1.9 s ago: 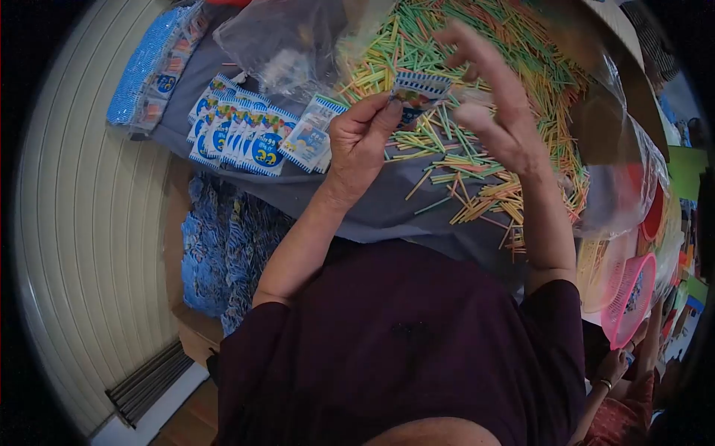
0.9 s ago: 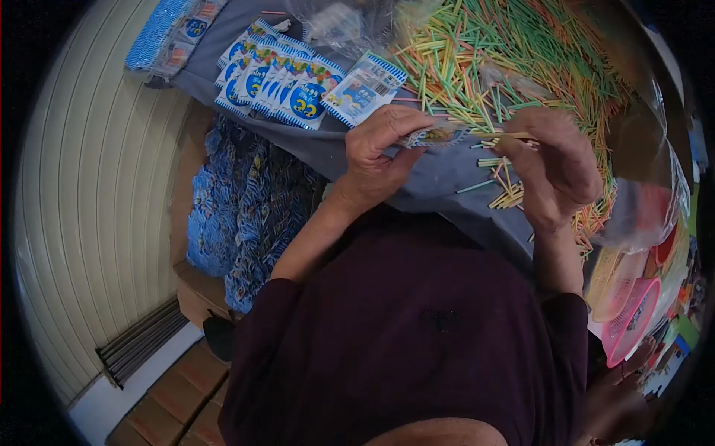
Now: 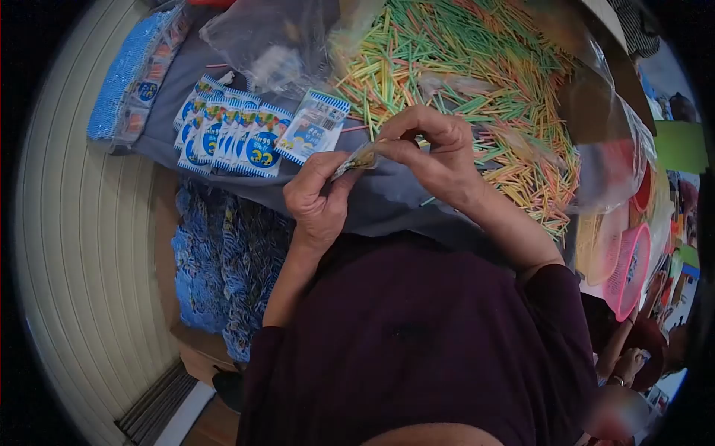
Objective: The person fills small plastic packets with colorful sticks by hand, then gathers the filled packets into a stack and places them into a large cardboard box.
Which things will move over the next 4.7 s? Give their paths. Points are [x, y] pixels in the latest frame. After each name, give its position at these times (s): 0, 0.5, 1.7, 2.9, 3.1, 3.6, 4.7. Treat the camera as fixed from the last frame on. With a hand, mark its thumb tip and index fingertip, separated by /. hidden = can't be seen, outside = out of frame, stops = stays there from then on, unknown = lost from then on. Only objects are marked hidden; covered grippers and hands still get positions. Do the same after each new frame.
blue and white packet: [357, 161] [250, 139] hidden hidden hidden hidden hidden
stack of filled blue packets: [230, 132] [230, 132] [219, 132] [207, 158] [205, 160] [236, 119] [233, 116]
left hand: [354, 173]/[349, 155] [261, 140]/[254, 132] [204, 123]/[204, 121] [197, 172]/[171, 160] [194, 175]/[167, 163] [227, 152]/[188, 109] [230, 157]/[193, 106]
right hand: [383, 152]/[386, 142] [384, 148]/[372, 134] [246, 171]/[236, 136] [244, 158]/[232, 83] [234, 163]/[229, 87] [258, 117]/[226, 49] [259, 133]/[219, 85]

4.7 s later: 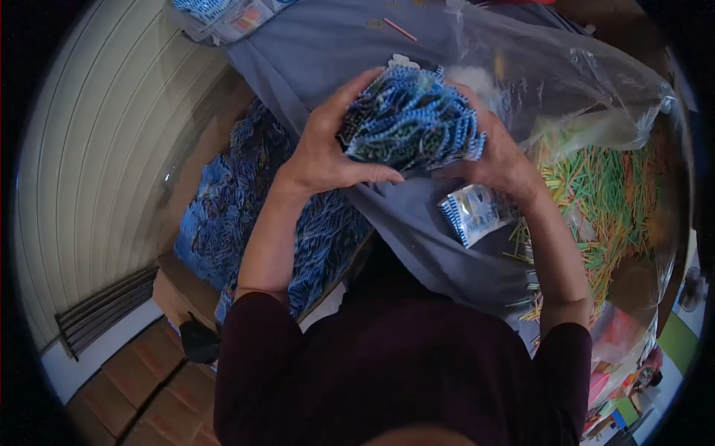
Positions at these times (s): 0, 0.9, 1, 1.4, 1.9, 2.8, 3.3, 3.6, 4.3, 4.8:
stack of filled blue packets: [411, 120] [411, 124] [412, 125] [431, 154] [412, 138] [440, 121] [276, 122] [273, 132] [329, 106] [347, 126]
left hand: [397, 181]/[382, 75] [414, 180]/[351, 73] [414, 176]/[357, 71] [405, 190]/[387, 76] [398, 214]/[380, 56] [406, 155]/[400, 119] [285, 134]/[269, 113] [277, 151]/[261, 140] [346, 86]/[343, 81] [367, 105]/[363, 92]
right hand: [437, 171]/[435, 82] [426, 175]/[478, 42] [429, 181]/[439, 61] [455, 157]/[455, 85] [425, 174]/[422, 85] [429, 149]/[431, 121] [287, 171]/[270, 138] [302, 138]/[277, 102] [307, 131]/[287, 98] [299, 135]/[278, 104]

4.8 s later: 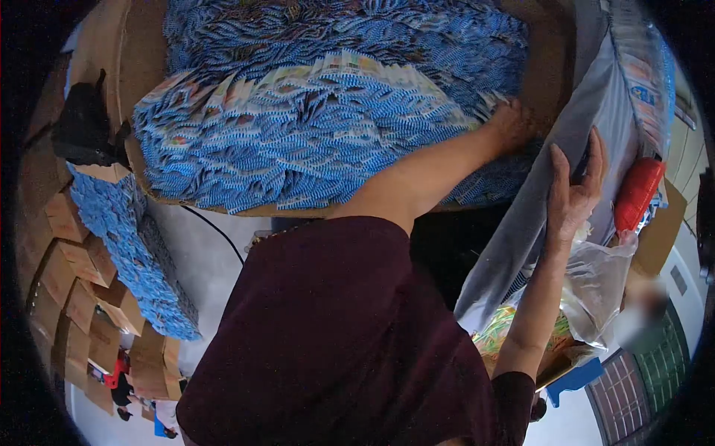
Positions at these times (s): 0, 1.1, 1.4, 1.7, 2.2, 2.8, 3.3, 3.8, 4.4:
blue and white packet: hidden hidden hidden hidden hidden [520, 287] [520, 287] [520, 287] [531, 299]
left hand: [525, 132]/[532, 121] [526, 128]/[532, 100] [506, 139]/[513, 114] [513, 132]/[517, 106] [557, 60]/[557, 31] [573, 233]/[580, 226] [579, 245]/[584, 240] [563, 291]/[571, 279] [517, 311]/[522, 314]
right hand: [562, 149]/[593, 130] [562, 152]/[592, 134] [560, 152]/[591, 135] [561, 152]/[594, 136] [524, 328]/[544, 329] [481, 354]/[490, 354] [490, 361]/[494, 360] [516, 339]/[520, 336] [546, 298]/[548, 298]

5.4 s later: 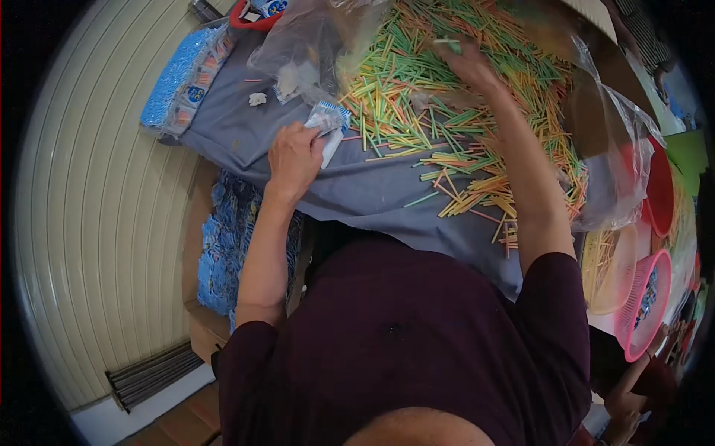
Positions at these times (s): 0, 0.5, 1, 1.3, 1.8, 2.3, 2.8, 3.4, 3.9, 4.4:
blue and white packet: [325, 120] [413, 96] [420, 87] [358, 105] [279, 137] stops
bunch of mostly green sticks: [449, 46] [491, 58] [439, 58] hidden hidden hidden hidden hidden hidden hidden
blue and white packet: hidden [320, 129] [320, 129] [320, 129] [320, 129] [319, 118] [324, 114] [399, 80] [421, 81] [424, 82]
bunch of mostly green sticks: hidden hidden hidden hidden hidden [416, 41] [464, 24] [469, 35] stops
left hand: [321, 141]/[318, 136] [402, 113]/[397, 108] [427, 103]/[426, 96] [415, 96]/[420, 87] [275, 132]/[272, 128] [330, 142]/[329, 133] [325, 141]/[326, 133] [392, 103]/[387, 94] [420, 98]/[419, 87] [418, 102]/[413, 97]
right hand: [439, 42]/[444, 37] [498, 29]/[447, 40] [421, 57]/[394, 57] [402, 72]/[380, 71] [409, 65]/[411, 54] [424, 52]/[421, 34] [439, 23]/[425, 20] [467, 14]/[412, 21] [483, 17]/[412, 33] [463, 18]/[421, 46]

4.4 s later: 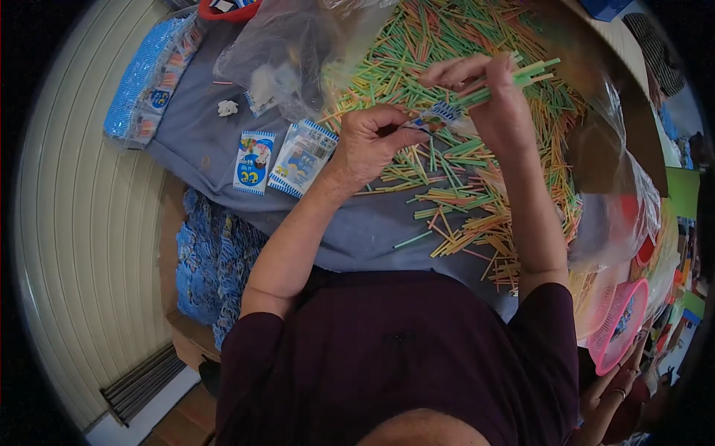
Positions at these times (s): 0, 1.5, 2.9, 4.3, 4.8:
blue and white packet: [433, 117] [255, 157] [251, 164] stops
blue and white packet: [303, 158] [303, 158] [309, 149] [309, 144] [442, 124]
bunch of mostly green sticks: hidden hidden [486, 80] [512, 85] [532, 103]
left hand: [422, 139]/[417, 130] [248, 152]/[251, 163] [306, 173]/[307, 164] [300, 169]/[296, 165] [423, 148]/[417, 137]
right hand: [509, 57]/[442, 79] [383, 128]/[380, 99] [497, 92]/[492, 80] [503, 62]/[475, 55] [554, 74]/[476, 64]

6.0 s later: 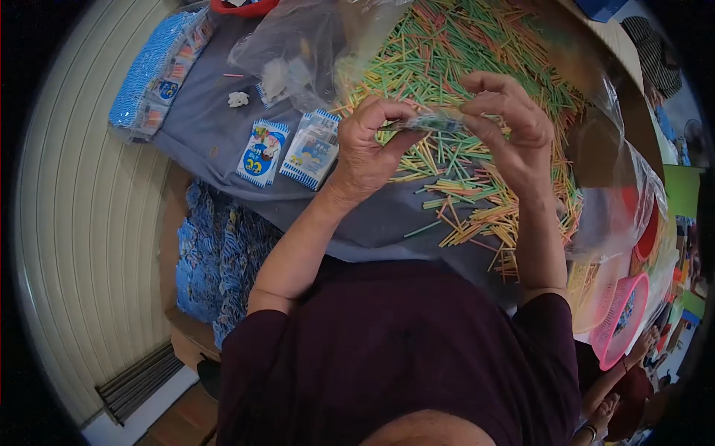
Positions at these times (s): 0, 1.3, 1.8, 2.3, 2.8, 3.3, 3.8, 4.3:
blue and white packet: [430, 122] [258, 153] [261, 144] [265, 144] [260, 149] stops
blue and white packet: [312, 148] [312, 148] [312, 148] [312, 148] [324, 135] stops
bunch of mixed color sticks: hidden hidden hidden hidden hidden [508, 69] [519, 76] [507, 86]
left hand: [418, 136]/[413, 114] [261, 143]/[260, 140] [263, 135]/[253, 120] [264, 138]/[255, 122] [331, 158]/[331, 155] [322, 149]/[324, 138] [318, 154]/[317, 151] [315, 161]/[312, 158]
right hand: [466, 121]/[465, 94] [502, 102]/[498, 96] [470, 101]/[473, 85] [452, 110]/[452, 89] [476, 99]/[483, 85] [494, 63]/[491, 51] [503, 63]/[492, 66] [502, 58]/[490, 74]

